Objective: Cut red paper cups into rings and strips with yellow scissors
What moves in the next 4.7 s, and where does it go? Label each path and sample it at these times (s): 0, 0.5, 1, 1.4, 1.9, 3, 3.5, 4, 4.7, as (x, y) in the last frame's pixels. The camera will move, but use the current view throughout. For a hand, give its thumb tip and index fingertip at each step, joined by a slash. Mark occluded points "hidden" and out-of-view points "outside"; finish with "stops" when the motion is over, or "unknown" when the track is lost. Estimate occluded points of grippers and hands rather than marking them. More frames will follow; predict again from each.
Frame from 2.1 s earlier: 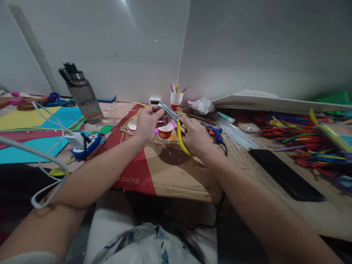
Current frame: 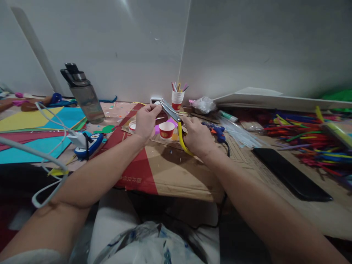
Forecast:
left hand: (164, 103)/(161, 109) (164, 102)/(159, 108) (166, 108)/(163, 111) (166, 106)/(164, 111) (165, 106)/(162, 112) (166, 112)/(168, 114) (163, 104)/(163, 108) (167, 107)/(164, 110) (165, 107)/(162, 111)

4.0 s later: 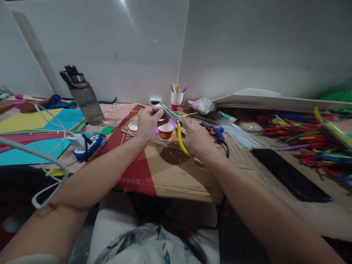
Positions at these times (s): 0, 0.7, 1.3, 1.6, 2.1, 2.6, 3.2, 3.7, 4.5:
white paper cup ring: (158, 109) (158, 107) (158, 109) (159, 111) (161, 114) (160, 113) (162, 115) (162, 115) (159, 113)

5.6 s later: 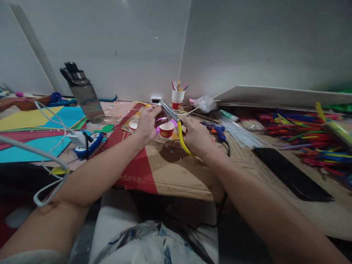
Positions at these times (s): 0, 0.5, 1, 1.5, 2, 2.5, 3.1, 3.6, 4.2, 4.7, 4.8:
white paper cup ring: (161, 110) (162, 111) (161, 111) (163, 113) (162, 112) (161, 112) (160, 109) (163, 113) (164, 115) (167, 116) (167, 116)
thin white paper strip: (195, 109) (193, 109) (194, 108) (194, 110) (192, 108) (194, 109) (196, 106) (198, 107) (198, 106) stops
left hand: (163, 106)/(164, 109) (167, 109)/(163, 111) (163, 106)/(163, 108) (166, 110)/(164, 110) (165, 107)/(163, 109) (161, 107)/(161, 106) (162, 106)/(160, 108) (166, 110)/(164, 110) (167, 109)/(165, 109) (172, 112)/(168, 113) (171, 111)/(166, 113)

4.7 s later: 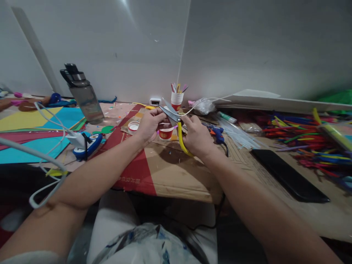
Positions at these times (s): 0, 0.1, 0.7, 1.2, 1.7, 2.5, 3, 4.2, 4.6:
yellow-handled scissors: (178, 121) (178, 121) (179, 122) (188, 117) (200, 113) (185, 118) (178, 122) stops
white paper cup ring: (166, 117) (167, 117) (167, 114) (168, 113) (174, 114) (164, 121) (158, 113) (157, 112) (159, 116)
thin white paper strip: (197, 105) (198, 106) hidden hidden (177, 149) stops
left hand: (171, 113)/(167, 114) (171, 113)/(166, 115) (170, 112)/(166, 113) (173, 114)/(168, 112) (172, 110)/(168, 112) (171, 112)/(170, 116) (163, 105)/(159, 106) (162, 103)/(159, 105) (165, 107)/(162, 110)
right hand: (180, 131)/(178, 120) (181, 130)/(178, 120) (179, 129)/(176, 124) (176, 120)/(183, 118) (186, 114)/(191, 112) (175, 122)/(176, 119) (176, 131)/(174, 122) (177, 131)/(172, 124) (176, 131)/(173, 121)

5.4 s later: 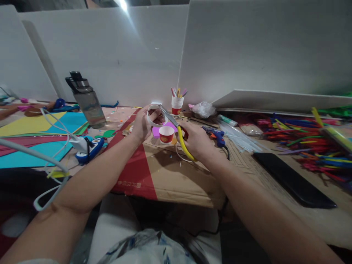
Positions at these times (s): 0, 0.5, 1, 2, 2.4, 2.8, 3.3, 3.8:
white paper cup ring: (156, 116) (158, 119) (157, 117) (156, 123) (156, 122) (158, 124) (156, 122) (155, 120)
left hand: (164, 108)/(160, 112) (167, 112)/(162, 116) (165, 109)/(160, 112) (167, 118)/(163, 120) (162, 113)/(160, 116) (166, 117)/(161, 117) (167, 117)/(162, 118) (164, 114)/(162, 115)

